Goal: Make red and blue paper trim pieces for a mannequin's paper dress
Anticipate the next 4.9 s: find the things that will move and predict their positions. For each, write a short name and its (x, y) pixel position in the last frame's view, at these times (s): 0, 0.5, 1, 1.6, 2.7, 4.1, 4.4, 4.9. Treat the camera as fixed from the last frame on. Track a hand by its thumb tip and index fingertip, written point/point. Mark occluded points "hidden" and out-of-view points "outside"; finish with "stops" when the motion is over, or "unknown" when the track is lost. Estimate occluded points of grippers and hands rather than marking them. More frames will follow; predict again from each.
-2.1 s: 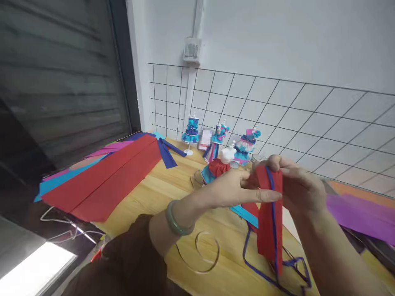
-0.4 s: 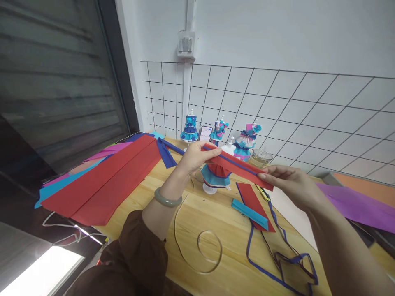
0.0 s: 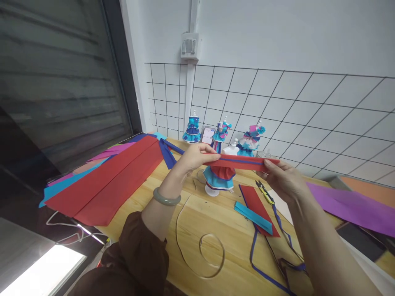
red paper strip with blue center stripe: (242, 163) (234, 158) (231, 157) (232, 158) (228, 157) (227, 162) (230, 167) (234, 170)
left hand: (221, 157)/(216, 156) (214, 155)/(210, 156) (213, 153)/(210, 153) (214, 154)/(209, 153) (211, 151)/(208, 152) (215, 153)/(215, 144) (224, 157)/(223, 144) (233, 160)/(230, 144)
right hand: (265, 161)/(264, 162) (253, 156)/(250, 158) (251, 154)/(249, 155) (252, 155)/(252, 156) (249, 154)/(247, 155) (246, 158)/(245, 158) (243, 158)/(244, 157) (238, 162)/(249, 154)

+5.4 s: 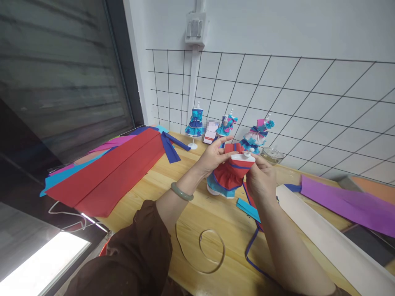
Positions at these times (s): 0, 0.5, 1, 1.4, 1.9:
red paper strip with blue center stripe: (238, 165) (234, 161) (232, 158) (231, 154) (231, 154)
left hand: (239, 154)/(234, 137) (237, 152)/(232, 136) (230, 148)/(227, 135) (222, 145)/(221, 134) (223, 147)/(221, 144)

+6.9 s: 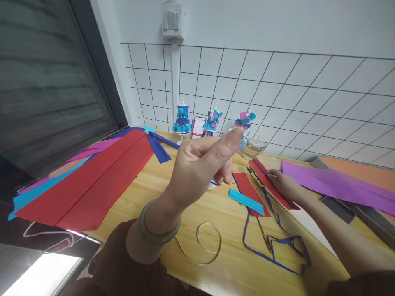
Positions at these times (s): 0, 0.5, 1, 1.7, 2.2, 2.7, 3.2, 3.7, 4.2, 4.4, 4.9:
red paper strip with blue center stripe: (272, 184) (288, 205) stops
red paper strip with blue edge: (249, 192) (248, 191) (261, 184) hidden (291, 169) (265, 192) (250, 184) (268, 171) (269, 188) (271, 190) (276, 188)
left hand: (240, 130)/(222, 180) (232, 125)/(218, 174) (253, 141)/(232, 181) (272, 163)/(264, 168) (274, 177)/(258, 153) (253, 180)/(250, 187) (235, 176)/(231, 182) (216, 152)/(215, 155) (231, 171)/(237, 171) (239, 167)/(244, 172) (237, 193)/(233, 192)
right hand: (269, 175)/(267, 177) (249, 185)/(249, 184) unknown

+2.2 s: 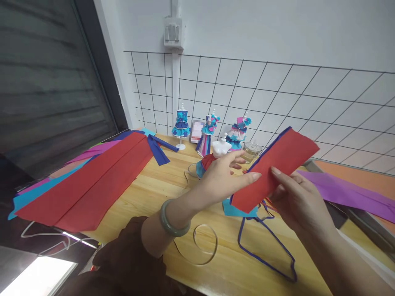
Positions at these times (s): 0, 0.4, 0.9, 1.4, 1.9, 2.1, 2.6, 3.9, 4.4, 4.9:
red paper strip with blue edge: (275, 169) (252, 190) (240, 183) (249, 169) (252, 185) (256, 187) (263, 187) (239, 201) (245, 191) (253, 178)
left hand: (263, 178)/(251, 156) (246, 181)/(242, 187) (229, 177)/(226, 183) (211, 154)/(211, 157) (225, 172)/(231, 172) (232, 169)/(238, 174) (231, 193)/(227, 192) (244, 193)/(234, 198) (236, 183)/(237, 182) (231, 159)/(232, 156)
right hand: (271, 169)/(264, 167) (279, 173)/(280, 160) (270, 168)/(270, 164) (282, 161)/(284, 158) (278, 169)/(279, 164) (279, 169)/(279, 165) (285, 168)/(285, 165) (253, 190)/(242, 185) (270, 186)/(262, 178) (287, 175)/(284, 171)

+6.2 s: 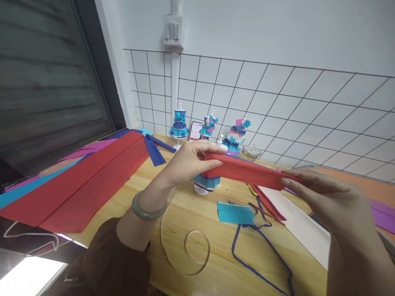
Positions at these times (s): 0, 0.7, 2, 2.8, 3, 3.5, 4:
red paper strip with blue edge: (244, 171) (246, 173) (244, 176) (240, 175) (240, 174) (232, 173) (211, 128)
left hand: (222, 163)/(227, 152) (221, 161)/(226, 157) (220, 163)/(220, 159) (217, 162)/(217, 159) (216, 163)/(216, 161) (205, 159)/(205, 158) (184, 126)/(181, 116)
right hand: (284, 181)/(283, 177) (285, 184)/(282, 181) (280, 182)/(281, 176) (274, 182)/(273, 178) (271, 183)/(272, 181) (262, 179)/(264, 178) (243, 119)/(242, 119)

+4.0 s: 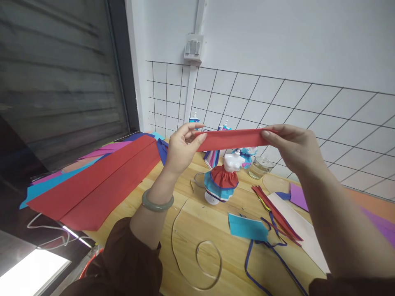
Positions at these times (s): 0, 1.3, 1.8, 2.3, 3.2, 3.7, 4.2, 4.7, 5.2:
red paper strip with blue edge: (232, 139) (239, 164) (240, 162) (241, 165) (245, 169) (240, 165) stops
left hand: (206, 136)/(204, 126) (216, 153)/(217, 150) (214, 151)/(216, 146) (216, 151)/(220, 146) (228, 159)/(223, 158) (229, 158)/(225, 159) (232, 159)/(227, 159) (228, 155)/(225, 156) (231, 157)/(228, 158)
right hand: (264, 133)/(262, 133) (260, 165)/(257, 167) (258, 162)/(256, 161) (263, 170)/(260, 169) (245, 171)/(246, 171) (239, 167)/(234, 166) stops

